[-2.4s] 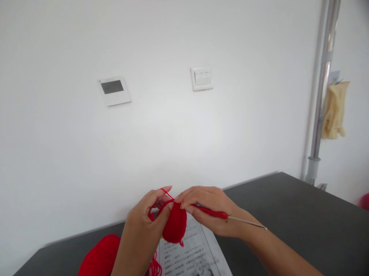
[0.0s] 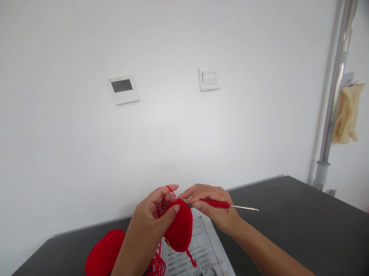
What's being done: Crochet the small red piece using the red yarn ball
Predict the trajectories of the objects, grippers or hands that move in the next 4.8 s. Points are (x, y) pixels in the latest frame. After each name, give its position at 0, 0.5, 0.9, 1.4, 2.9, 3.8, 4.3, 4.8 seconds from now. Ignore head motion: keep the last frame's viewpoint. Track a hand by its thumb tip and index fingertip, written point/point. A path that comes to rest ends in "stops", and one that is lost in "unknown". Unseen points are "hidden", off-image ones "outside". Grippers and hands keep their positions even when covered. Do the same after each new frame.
red-handled metal crochet hook: (217, 204) (216, 207) (217, 206) (217, 201) (220, 204) (223, 197) (224, 207) (218, 236)
right hand: (193, 205)/(187, 206) (189, 206)/(192, 209) (190, 208)/(192, 208) (192, 210)/(195, 208) (193, 207)/(192, 210) (199, 207)/(198, 207) (197, 210)/(193, 217) (191, 217)/(182, 219)

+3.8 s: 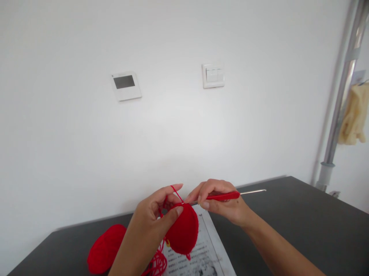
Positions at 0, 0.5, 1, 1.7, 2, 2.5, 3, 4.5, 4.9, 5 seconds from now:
red-handled metal crochet hook: (225, 196) (225, 206) (219, 235) (219, 247) (219, 241) (219, 225) (225, 240) (207, 223) (210, 214) (211, 214)
small red crocheted piece: (183, 228) (183, 226) (181, 218) (180, 214) (182, 217) (184, 218) (185, 212) (180, 208) (174, 203) (174, 203)
left hand: (182, 204)/(182, 186) (178, 201)/(179, 185) (175, 196)/(174, 183) (174, 198)/(176, 186) (176, 199)/(174, 185) (180, 196)/(177, 181) (182, 199)/(177, 182) (179, 191)/(178, 180) (173, 190)/(175, 180) (172, 190)/(174, 180)
right hand: (201, 205)/(200, 206) (199, 208)/(195, 215) (192, 215)/(183, 216) (190, 218)/(181, 217) (191, 217)/(182, 213) (197, 214)/(190, 209) (198, 214)/(192, 212) (190, 205)/(184, 203) stops

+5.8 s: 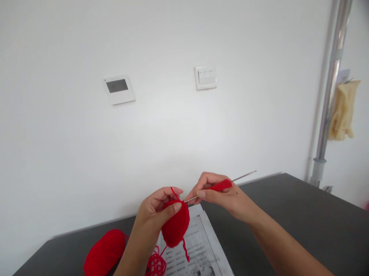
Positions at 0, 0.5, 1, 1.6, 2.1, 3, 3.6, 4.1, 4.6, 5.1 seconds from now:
red-handled metal crochet hook: (218, 187) (209, 189) (205, 187) (205, 191) (216, 223) (209, 204) (204, 207) (194, 226) (203, 219) (212, 213)
small red crocheted piece: (176, 224) (168, 229) (171, 221) (168, 219) (170, 224) (175, 222) (172, 220) (176, 201) (165, 219) (165, 232)
left hand: (182, 203)/(180, 194) (178, 207)/(179, 194) (176, 202)/(174, 195) (175, 198)/(173, 193) (179, 205)/(179, 199) (180, 202)/(178, 183) (175, 197)/(175, 180) (172, 188)/(176, 180) (167, 189)/(173, 186) (174, 208)/(176, 189)
right hand: (196, 193)/(196, 197) (198, 190)/(198, 195) (193, 187)/(195, 193) (192, 191)/(192, 194) (190, 217)/(179, 216) (184, 206)/(180, 205) (183, 204)/(177, 204) (179, 212)/(176, 208) (180, 214)/(175, 212) (186, 216)/(180, 218)

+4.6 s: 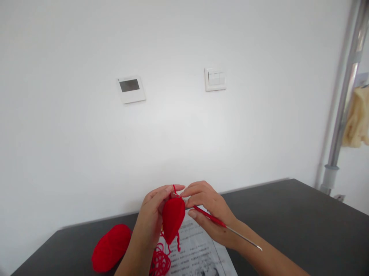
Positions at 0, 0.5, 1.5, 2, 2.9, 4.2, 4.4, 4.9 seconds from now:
red-handled metal crochet hook: (213, 219) (222, 214) (222, 219) (217, 243) (228, 215) (224, 198) (222, 197) (226, 228)
small red crocheted piece: (174, 217) (174, 229) (169, 224) (163, 223) (151, 221) (156, 228) (162, 231) (174, 225)
left hand: (176, 187)/(181, 185) (183, 206)/(184, 188) (180, 198)/(181, 183) (178, 206)/(182, 189) (169, 203)/(176, 191) (176, 210)/(182, 202) (178, 210)/(183, 200) (184, 208)/(185, 198)
right hand: (190, 212)/(185, 210) (196, 215)/(190, 216) (195, 217)/(188, 217) (192, 225)/(182, 222) (199, 217)/(193, 216) (205, 202)/(203, 205) (204, 200)/(201, 204) (197, 221)/(189, 220)

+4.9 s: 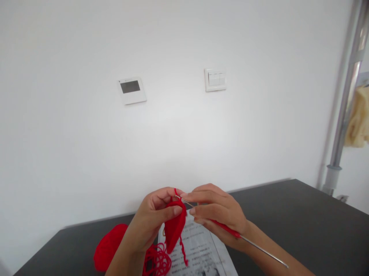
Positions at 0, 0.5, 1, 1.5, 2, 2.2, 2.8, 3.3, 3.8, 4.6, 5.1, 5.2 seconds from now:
red-handled metal crochet hook: (226, 228) (219, 214) (215, 212) (218, 212) (218, 213) (219, 207) (224, 199) (225, 203) (219, 213) (218, 215) (209, 226) (209, 225)
small red crocheted piece: (175, 225) (183, 223) (188, 213) (187, 212) (184, 215) (184, 216) (183, 220) (183, 220) (183, 214) (188, 214) (186, 208) (185, 208)
left hand: (184, 208)/(185, 198) (188, 199)/(185, 184) (187, 197)/(183, 181) (185, 195)/(183, 183) (182, 196)/(181, 183) (183, 195)/(181, 183) (183, 197)/(183, 185) (183, 198)/(182, 187) (178, 196)/(182, 187) (185, 197)/(182, 182) (188, 191)/(184, 179) (187, 191)/(183, 179)
right hand: (197, 221)/(189, 220) (194, 209)/(188, 210) (195, 204)/(190, 208) (196, 203)/(192, 206) (194, 205)/(189, 206) (194, 203)/(192, 204) (200, 201)/(197, 201) (202, 203)/(197, 207) (197, 207)/(190, 209) (195, 209)/(189, 210) (191, 206)/(185, 203) (191, 205)/(186, 204)

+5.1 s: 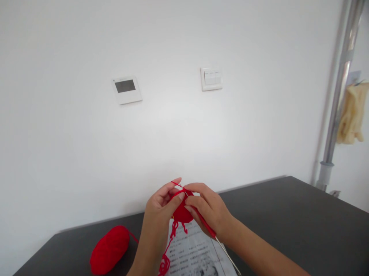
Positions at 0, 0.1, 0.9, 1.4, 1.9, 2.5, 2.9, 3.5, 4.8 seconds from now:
red-handled metal crochet hook: (206, 225) (206, 224) (214, 211) (222, 199) (218, 189) (215, 193) (228, 226) (221, 210) (215, 229)
small red crocheted piece: (183, 208) (182, 208) (176, 205) (178, 215) (173, 225) (174, 222) (178, 228) (181, 215) (180, 212)
left hand: (185, 191)/(181, 179) (184, 190)/(180, 179) (175, 191)/(179, 184) (181, 196)/(182, 185) (183, 207)/(186, 190) (182, 203)/(183, 193) (185, 208)/(185, 201) (182, 193)/(184, 187) (178, 188)/(177, 190)
right hand: (189, 205)/(182, 202) (189, 205)/(183, 203) (192, 203)/(184, 205) (196, 199)/(192, 203) (204, 193)/(203, 200) (201, 194)/(201, 196) (197, 214)/(185, 218) (193, 205)/(185, 207) (192, 213)/(184, 212)

